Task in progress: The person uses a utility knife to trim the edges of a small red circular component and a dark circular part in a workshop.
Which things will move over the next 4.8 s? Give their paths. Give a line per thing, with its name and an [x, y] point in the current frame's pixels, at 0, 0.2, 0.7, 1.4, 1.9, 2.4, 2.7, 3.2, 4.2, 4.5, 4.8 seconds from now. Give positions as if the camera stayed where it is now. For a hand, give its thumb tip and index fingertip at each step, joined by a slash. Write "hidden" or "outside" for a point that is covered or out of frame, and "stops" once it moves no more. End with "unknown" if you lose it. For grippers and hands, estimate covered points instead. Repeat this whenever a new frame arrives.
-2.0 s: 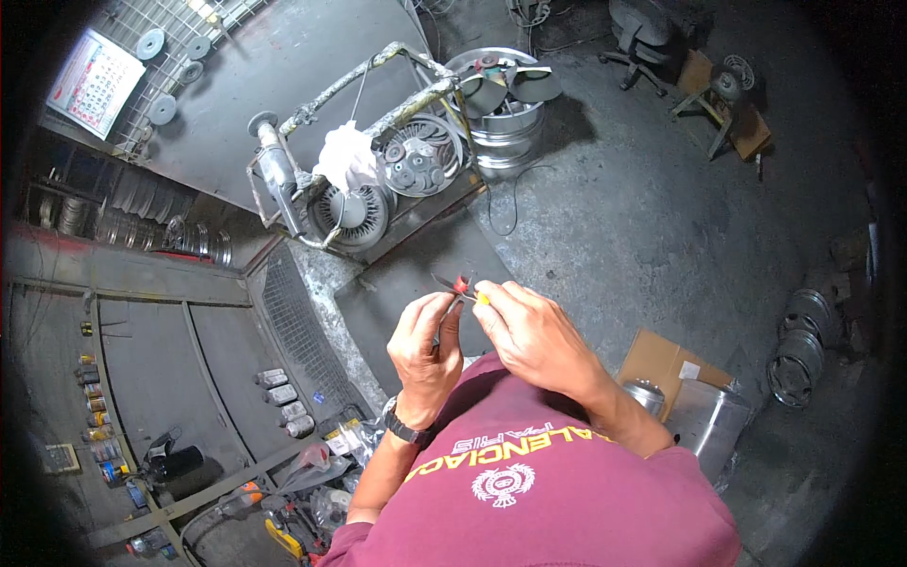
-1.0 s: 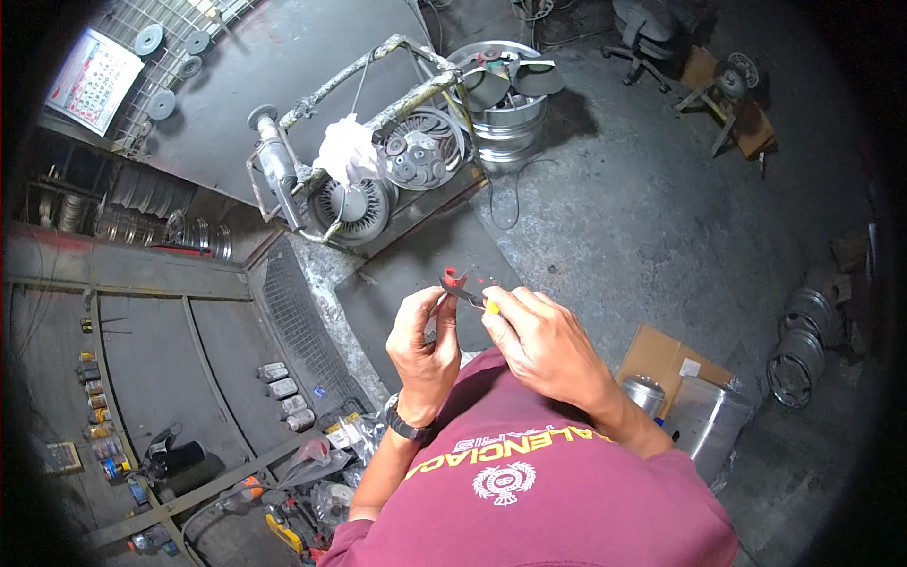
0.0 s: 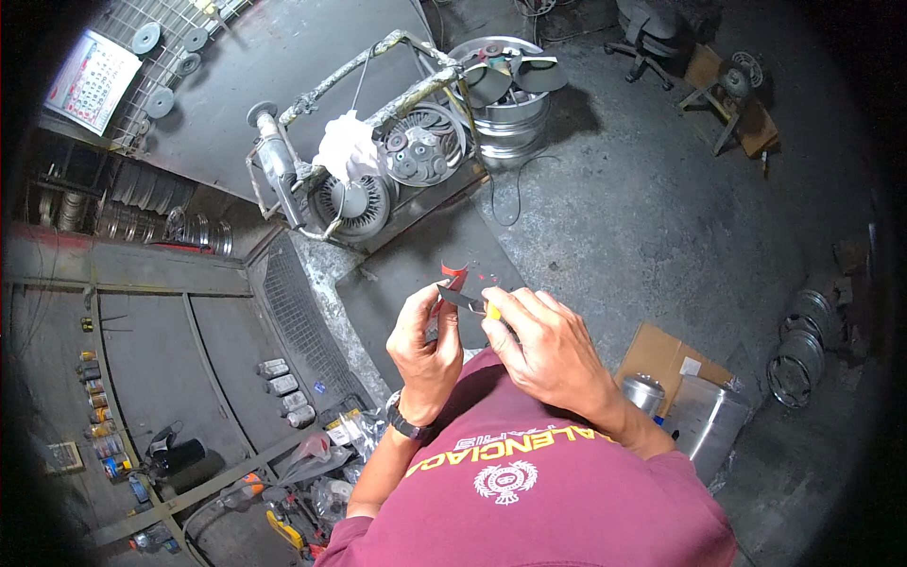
orange and yellow utility knife: [492, 310] [487, 308] [475, 301] [479, 297] [484, 303] [486, 312] stops
right hand: [492, 327]/[493, 296] [487, 323]/[489, 293] [474, 318]/[479, 290] [478, 311]/[484, 290] [482, 318]/[483, 296] [486, 328]/[489, 299] [488, 323]/[488, 294] [487, 327]/[488, 297] [489, 322]/[490, 293] [488, 323]/[488, 295] [488, 333]/[491, 303]

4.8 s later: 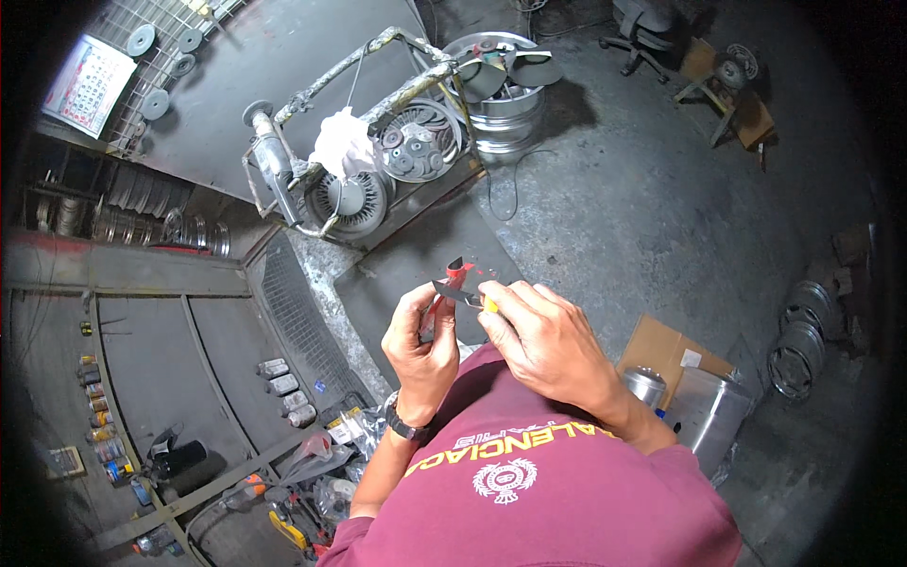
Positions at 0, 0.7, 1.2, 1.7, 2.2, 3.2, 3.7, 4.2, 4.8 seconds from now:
orange and yellow utility knife: [489, 303] [487, 299] [485, 291] [512, 276] [504, 301] [486, 304] stops
right hand: [487, 324]/[489, 293] [486, 315]/[487, 287] [484, 305]/[483, 279] [481, 299]/[485, 280] [502, 318]/[501, 285] [489, 323]/[489, 291] stops

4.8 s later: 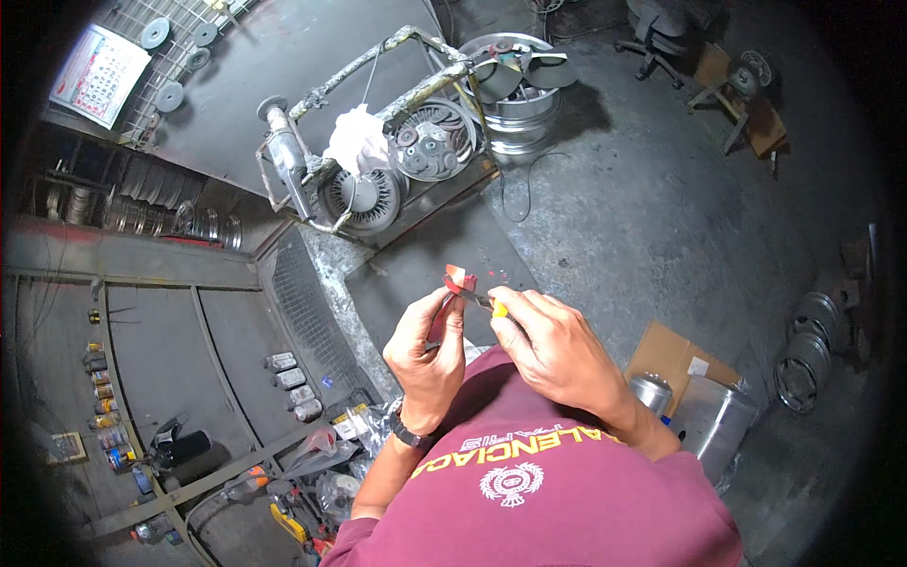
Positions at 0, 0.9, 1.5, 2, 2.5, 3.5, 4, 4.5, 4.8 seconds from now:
orange and yellow utility knife: [499, 309] [492, 302] [527, 280] [526, 269] [549, 267] [504, 306] stops
round disc with red adhesive backing: [444, 315] [447, 315] [456, 317] [470, 309] [448, 301] [440, 303] [452, 311] [454, 315] [443, 314]
left hand: [460, 304]/[450, 290] [462, 310]/[453, 292] [468, 316]/[456, 297] [470, 300]/[471, 288] [447, 286]/[443, 276] [453, 294]/[446, 282] [465, 299]/[458, 285] [465, 303]/[457, 289] [457, 304]/[450, 289]
right hand: [498, 328]/[500, 296] [490, 318]/[491, 294] [493, 302]/[498, 281] [510, 287]/[514, 256] [555, 281]/[554, 253] [507, 320]/[504, 295] [505, 317]/[501, 293] [502, 316]/[498, 292] [500, 321]/[496, 299]

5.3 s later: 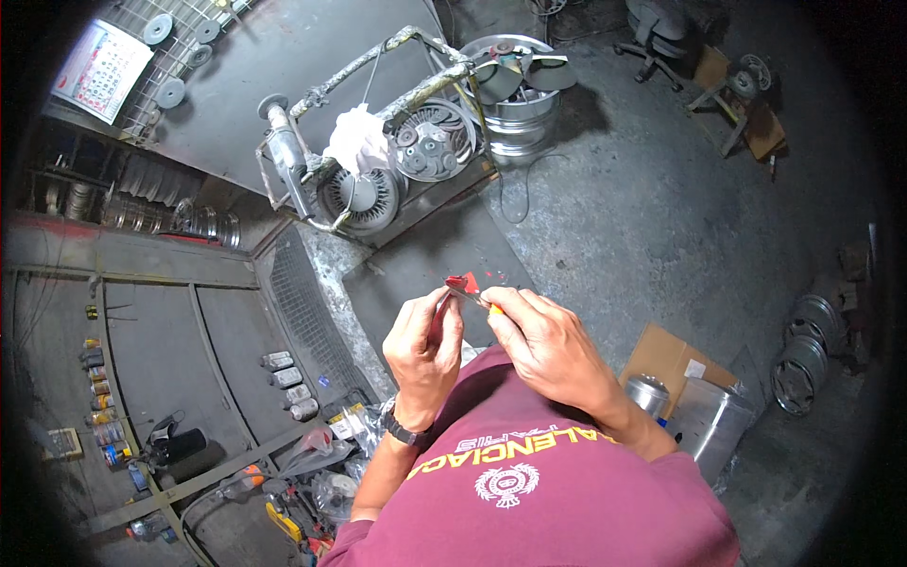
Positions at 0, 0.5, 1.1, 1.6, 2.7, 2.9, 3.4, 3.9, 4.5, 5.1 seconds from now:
left hand: [455, 306]/[447, 290] [458, 306]/[453, 288] [460, 304]/[454, 282] [455, 300]/[448, 280] [449, 304]/[445, 281] [448, 304]/[444, 282] [449, 310]/[445, 287] [447, 313]/[442, 292] [446, 314]/[440, 292] [437, 297]/[428, 290]

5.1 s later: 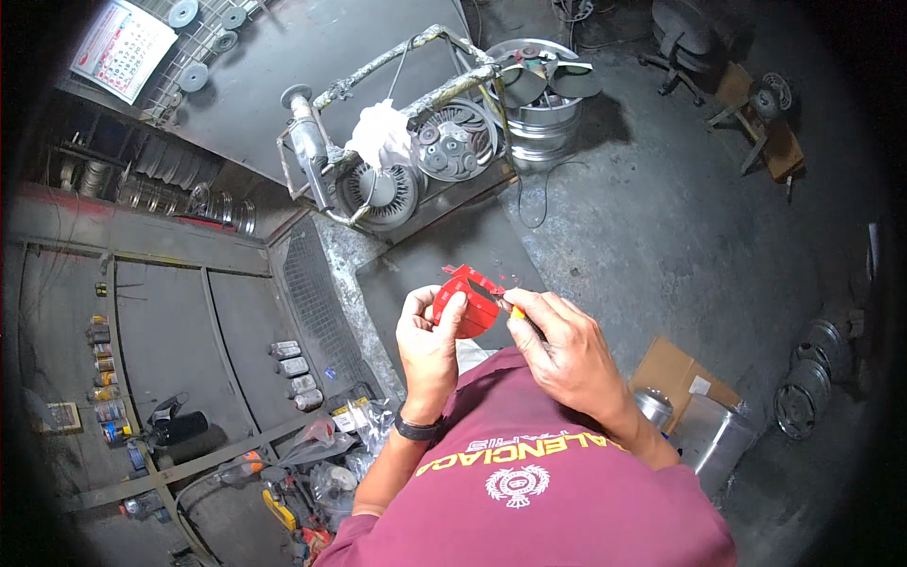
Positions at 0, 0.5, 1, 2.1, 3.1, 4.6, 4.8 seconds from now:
orange and yellow utility knife: [516, 310] [513, 311] [505, 302] [506, 304] [509, 303] [467, 346] [432, 399]
round disc with red adhesive backing: [465, 305] [457, 304] [458, 310] [452, 308] [452, 302] [437, 389] [398, 426]
left hand: [454, 296]/[445, 289] [468, 301]/[458, 281] [471, 307]/[466, 288] [458, 308]/[451, 293] [456, 311]/[445, 298] [395, 368]/[405, 360] [353, 417]/[364, 404]
right hand: [517, 322]/[513, 295] [516, 325]/[513, 296] [509, 316]/[505, 290] [509, 315]/[505, 293] [509, 314]/[505, 291] [443, 361]/[442, 314] [416, 417]/[411, 371]

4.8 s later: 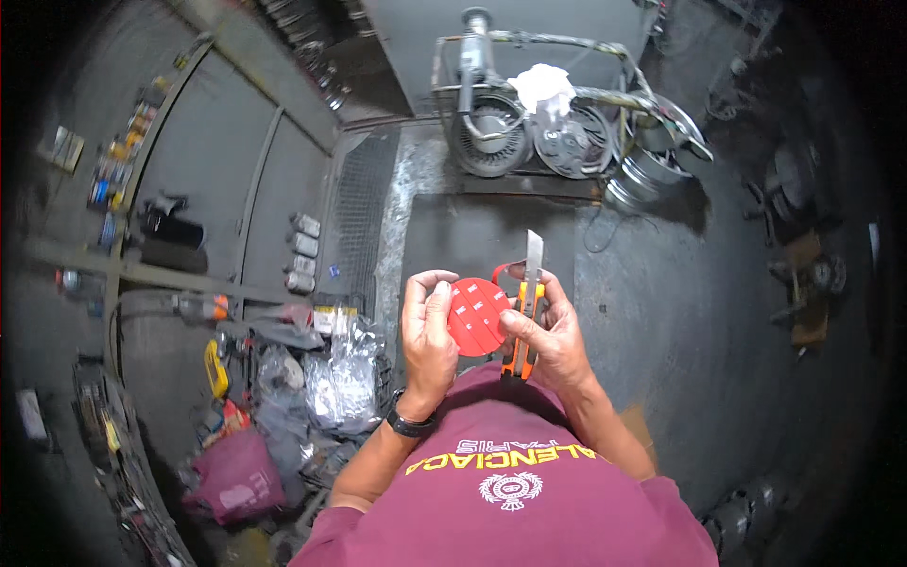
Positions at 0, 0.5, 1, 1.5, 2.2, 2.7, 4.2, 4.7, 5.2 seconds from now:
orange and yellow utility knife: [527, 305] [420, 364] [384, 371] [398, 364] [397, 399] [400, 410] [391, 385] [411, 318] [465, 262]
round disc with red adhesive backing: [476, 316] [370, 374] [357, 395] [365, 397] [365, 397] [374, 397] [376, 396] [385, 361] [364, 322]
left hand: [437, 282]/[452, 277] [381, 387]/[371, 345] [363, 389]/[359, 373] [371, 394]/[365, 374] [378, 395]/[364, 364] [399, 402]/[373, 364] [394, 397]/[377, 371] [382, 357]/[399, 345] [325, 328]/[358, 298]
right hand: [507, 313]/[515, 271] [395, 368]/[410, 316] [370, 391]/[368, 333] [385, 390]/[380, 337] [386, 412]/[374, 364] [391, 422]/[372, 379] [388, 405]/[362, 360] [403, 334]/[383, 285] [442, 254]/[435, 216]

